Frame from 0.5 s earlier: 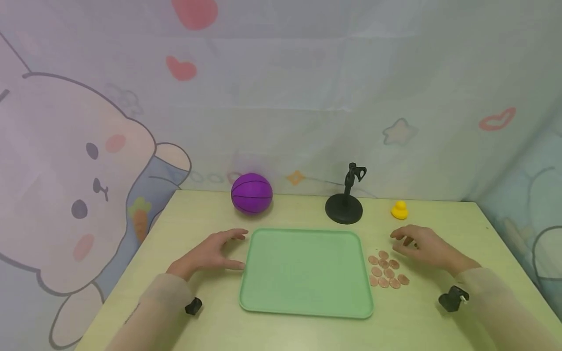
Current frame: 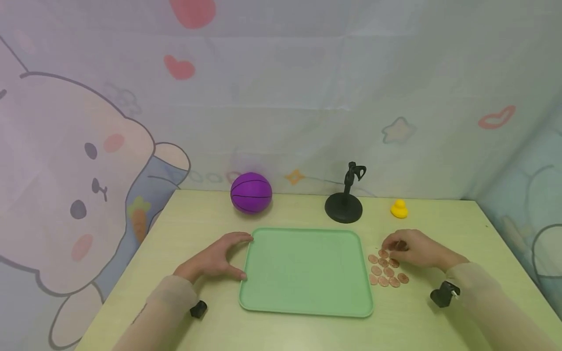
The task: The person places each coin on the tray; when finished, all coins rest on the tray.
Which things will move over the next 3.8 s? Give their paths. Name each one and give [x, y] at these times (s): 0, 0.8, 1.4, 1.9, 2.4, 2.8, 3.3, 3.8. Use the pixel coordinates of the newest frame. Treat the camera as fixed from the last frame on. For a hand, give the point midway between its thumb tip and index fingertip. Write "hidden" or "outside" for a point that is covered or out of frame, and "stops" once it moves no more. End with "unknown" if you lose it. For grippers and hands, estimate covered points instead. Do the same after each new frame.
copper coin: [393, 262] [393, 262] [394, 260] [394, 260] [395, 258] [392, 257] [380, 251] [355, 250]
right hand: [377, 247] [381, 255] [383, 257] [384, 256] [385, 253] [379, 252] [369, 249] [347, 248]

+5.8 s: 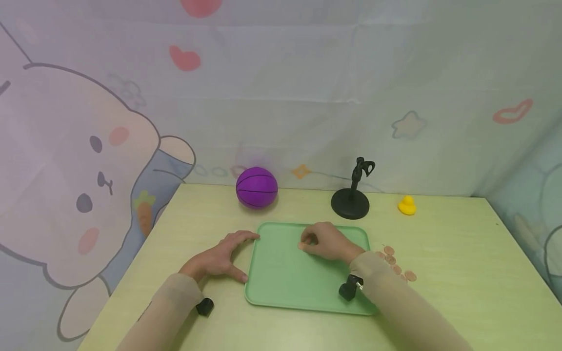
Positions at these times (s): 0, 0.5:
right hand: [298, 241] [321, 236]

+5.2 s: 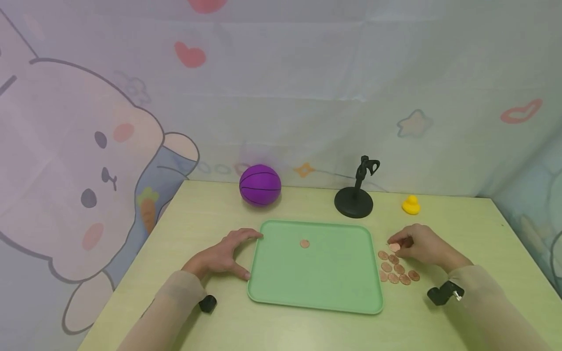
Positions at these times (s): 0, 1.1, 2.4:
copper coin: [394, 247] [369, 238] [327, 243]
right hand: [382, 244] [361, 236] [321, 241]

